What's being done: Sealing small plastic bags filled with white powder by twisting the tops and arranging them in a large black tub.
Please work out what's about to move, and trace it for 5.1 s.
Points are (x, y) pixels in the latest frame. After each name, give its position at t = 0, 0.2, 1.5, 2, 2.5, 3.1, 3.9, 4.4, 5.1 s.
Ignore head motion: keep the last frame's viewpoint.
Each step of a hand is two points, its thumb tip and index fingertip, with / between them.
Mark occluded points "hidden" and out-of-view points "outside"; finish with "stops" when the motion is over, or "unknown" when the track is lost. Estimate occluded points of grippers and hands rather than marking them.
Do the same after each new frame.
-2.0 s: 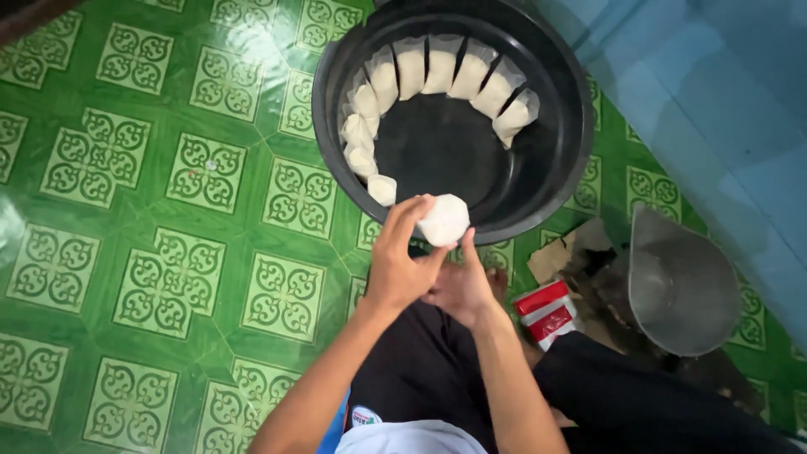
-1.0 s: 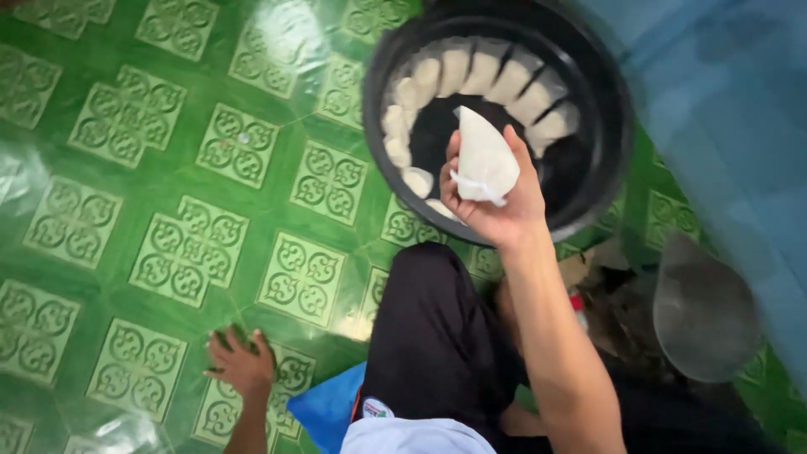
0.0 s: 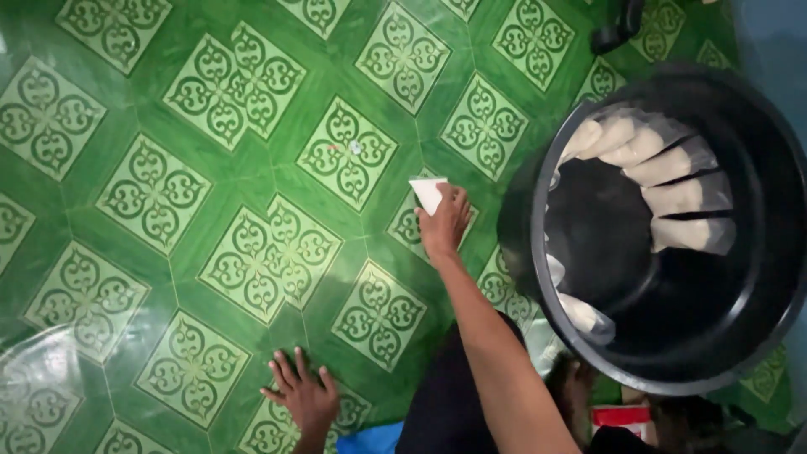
small plastic bag of white powder: (591, 323) (591, 323) (591, 323) (591, 323) (591, 323) (590, 318) (767, 396) (741, 430) (736, 401)
left hand: (324, 369)/(295, 349) (324, 369)/(295, 349) (329, 366)/(300, 346) (326, 363)/(297, 344) (311, 346)/(283, 334) (311, 298)/(301, 286) (721, 438)/(742, 349) outside/(757, 415) outside
right hand: (417, 211)/(438, 187) (412, 205)/(432, 180) (461, 279)/(466, 254) (649, 313)/(636, 293) (635, 320)/(629, 312) (602, 329)/(607, 334) outside outside (698, 410)/(707, 373)

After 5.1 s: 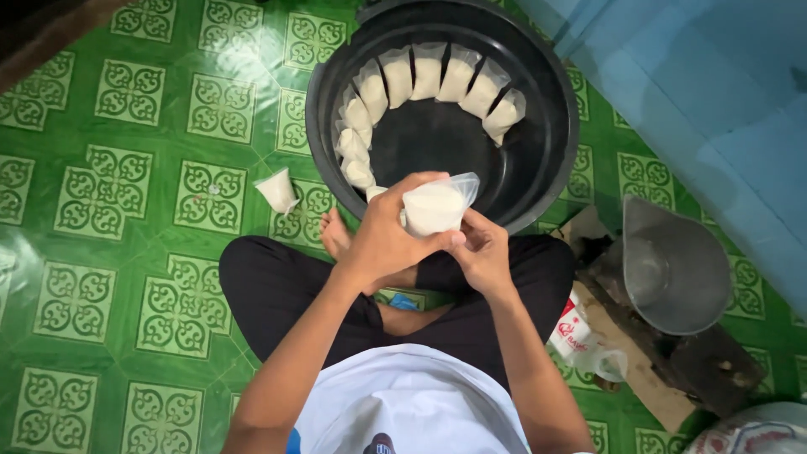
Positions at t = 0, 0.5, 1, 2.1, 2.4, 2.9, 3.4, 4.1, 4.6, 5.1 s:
small plastic bag of white powder: (436, 207) (458, 213) (453, 223) (466, 227) (476, 224) (496, 230) (455, 219) (428, 224) (423, 204) (425, 192)
left hand: (460, 241)/(447, 177) (418, 251)/(414, 196) (403, 256)/(394, 207) (512, 263)/(488, 194) (521, 249)/(502, 202) (536, 253)/(512, 190) (446, 221)/(455, 204) (429, 210)/(432, 209) (416, 195)/(413, 192) (419, 229)/(401, 136)
right hand: (441, 231)/(445, 203) (455, 243)/(451, 222) (443, 256)/(431, 221) (471, 252)/(469, 231) (473, 254)/(482, 246) (530, 229)/(516, 200) (481, 197)/(468, 210) (450, 221)/(441, 211) (455, 190)/(446, 195) (454, 174)/(446, 176)

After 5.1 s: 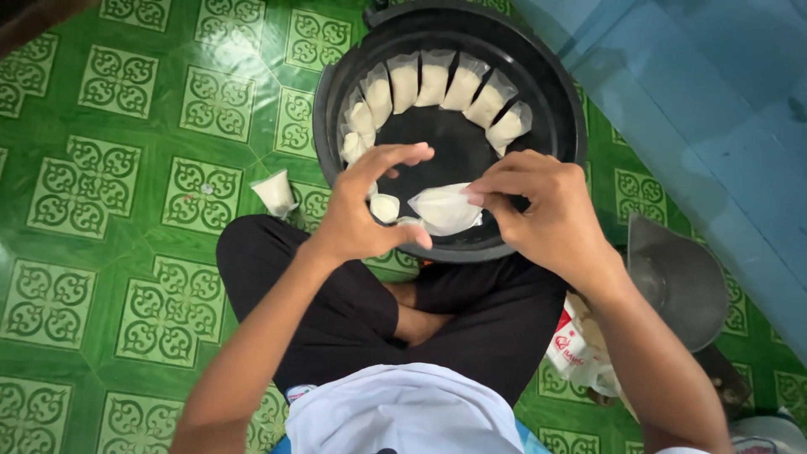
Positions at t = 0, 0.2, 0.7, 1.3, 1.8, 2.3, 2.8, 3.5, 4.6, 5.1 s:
small plastic bag of white powder: (445, 209) (443, 215) (432, 232) (439, 246) (446, 243) (449, 249) (450, 239) (456, 241) (445, 238) (447, 238)
left hand: (440, 249)/(424, 150) (465, 274)/(467, 175) (453, 258)/(444, 222) (466, 273)/(457, 238) (471, 271)/(464, 231) (478, 273)/(473, 235) (475, 266)/(462, 238) (479, 270)/(469, 231) (475, 266)/(462, 225) (474, 262)/(459, 229)
right hand: (476, 191)/(468, 194) (469, 196)/(470, 192) (513, 187)/(508, 179) (465, 232)/(463, 223) (475, 225)/(456, 195) (452, 217)/(461, 218) (484, 221)/(485, 222) (488, 228)/(481, 192) (461, 242)/(482, 232) (465, 262)/(452, 218)

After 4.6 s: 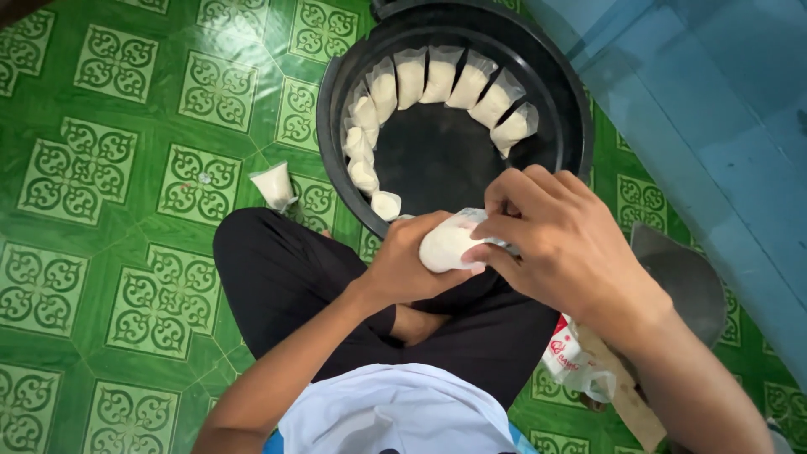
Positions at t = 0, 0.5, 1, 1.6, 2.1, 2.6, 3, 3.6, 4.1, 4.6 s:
left hand: (480, 273)/(468, 231) (480, 269)/(465, 235) (474, 268)/(462, 230) (474, 276)/(464, 231) (466, 267)/(457, 231) (472, 281)/(466, 236) (471, 269)/(465, 233) (471, 278)/(464, 238) (466, 270)/(452, 237) (473, 278)/(463, 236)
right hand: (469, 249)/(490, 240) (472, 270)/(460, 224) (519, 227)/(490, 240) (480, 242)/(474, 240) (479, 254)/(492, 245) (481, 238)/(468, 243) (461, 260)/(470, 264) (466, 249)/(477, 249) (544, 242)/(464, 225) (473, 233)/(469, 234)

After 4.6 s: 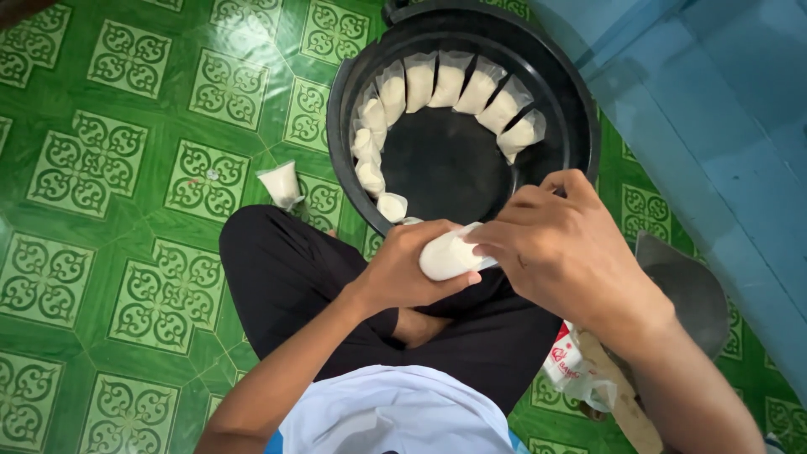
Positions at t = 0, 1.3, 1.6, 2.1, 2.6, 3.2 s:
small plastic bag of white powder: (451, 253) (457, 247) (464, 243) (456, 239) (468, 254) (476, 240)
left hand: (479, 281)/(471, 239) (482, 271)/(468, 230) (484, 266)/(469, 229) (480, 264)/(468, 228) (490, 284)/(481, 247) (476, 236)/(483, 226)
right hand: (482, 236)/(478, 237) (532, 297)/(576, 281) (510, 271)/(553, 265) (425, 348)/(453, 337) (480, 281)/(488, 210) (504, 224)/(494, 231)

